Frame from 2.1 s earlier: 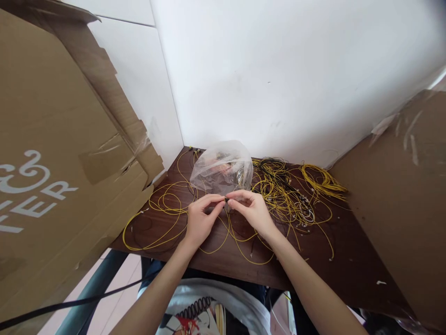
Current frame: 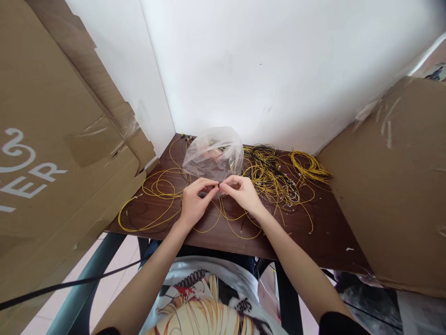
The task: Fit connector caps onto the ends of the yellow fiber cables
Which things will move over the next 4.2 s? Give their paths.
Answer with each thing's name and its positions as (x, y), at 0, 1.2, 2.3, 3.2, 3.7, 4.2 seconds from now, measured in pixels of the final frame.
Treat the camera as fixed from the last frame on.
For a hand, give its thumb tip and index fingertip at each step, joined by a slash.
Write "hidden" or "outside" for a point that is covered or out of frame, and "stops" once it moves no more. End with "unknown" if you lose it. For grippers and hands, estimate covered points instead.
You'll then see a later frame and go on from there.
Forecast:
right hand: (219, 186)/(221, 189) (219, 187)/(217, 188) (220, 184)/(220, 185) (222, 182)/(221, 184) (221, 182)/(221, 184) (242, 164)/(233, 189)

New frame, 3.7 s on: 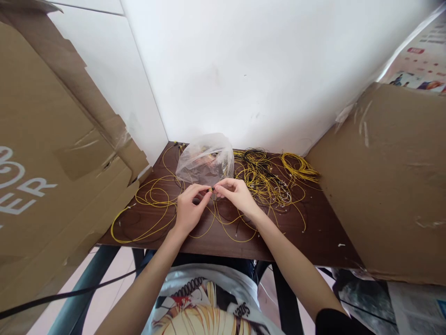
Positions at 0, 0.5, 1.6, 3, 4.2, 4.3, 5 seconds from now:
right hand: (214, 188)/(214, 190) (232, 170)/(226, 194) (213, 190)/(213, 190) (213, 191)/(212, 191) (213, 191)/(211, 193) (213, 191)/(211, 193) (215, 189)/(213, 189)

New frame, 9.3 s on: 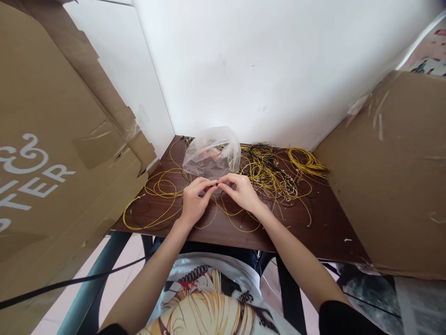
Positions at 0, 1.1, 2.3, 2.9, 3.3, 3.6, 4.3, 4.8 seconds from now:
small yellow connector cap: hidden hidden hidden hidden hidden (200, 177) (212, 185) (213, 181)
left hand: (217, 188)/(219, 184) (217, 187)/(220, 184) (219, 190)/(220, 178) (216, 187)/(220, 182) (209, 182)/(211, 178) (199, 179)/(198, 174) (212, 190)/(214, 181) (213, 189)/(213, 180)
right hand: (218, 185)/(217, 186) (218, 185)/(217, 185) (214, 188)/(212, 186) (217, 185)/(214, 184) (211, 193)/(208, 185) (210, 196)/(208, 194) (214, 186)/(214, 187) (217, 184)/(216, 184)

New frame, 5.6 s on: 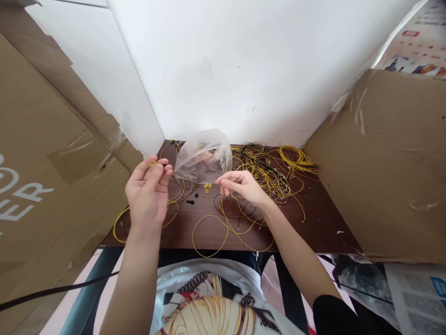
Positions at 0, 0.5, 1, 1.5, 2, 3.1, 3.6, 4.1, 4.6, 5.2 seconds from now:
thin yellow cable: (228, 226) (228, 226) (228, 226) (230, 228) (228, 227) (224, 225) (225, 226) (211, 214) stops
thin black cable: (238, 213) (239, 209) (242, 206) (245, 207) (244, 205) (240, 207) (240, 217) (229, 205) (237, 202) (241, 200)
small yellow connector cap: (153, 164) (192, 182) hidden hidden hidden hidden hidden hidden hidden hidden
left hand: (167, 165)/(159, 160) (197, 185)/(193, 179) (235, 197)/(234, 187) (254, 191)/(255, 188) (219, 191)/(223, 194) (218, 181)/(214, 181) (221, 180)/(218, 182) (198, 176)/(196, 178) (194, 194)/(198, 190) (195, 193)/(196, 196)
right hand: (220, 183)/(215, 185) (236, 162)/(227, 175) (269, 146)/(249, 159) (270, 146)/(252, 158) (266, 148)/(251, 159) (242, 200)/(236, 196) (218, 213)/(210, 208) (240, 169)/(229, 180) (257, 158)/(248, 160) (302, 149)/(305, 143)

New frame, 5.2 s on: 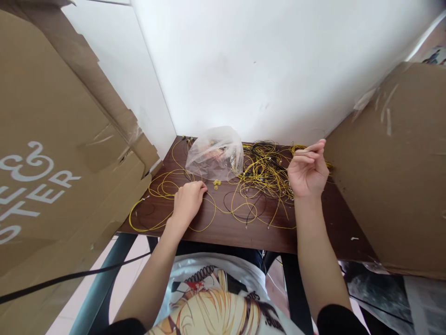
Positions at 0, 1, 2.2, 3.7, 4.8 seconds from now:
thin yellow cable: (217, 207) (217, 206) (225, 223) stops
thin black cable: (251, 197) (244, 197) (239, 209) (235, 208) (234, 214)
left hand: (205, 188)/(206, 191) (200, 188)/(203, 187) (218, 174)/(218, 175) (217, 178)/(215, 181) (221, 186)/(222, 184)
right hand: (319, 148)/(323, 142) (272, 155)/(267, 152) (233, 176)/(222, 186) (224, 185)/(222, 191) (225, 185)/(222, 186)

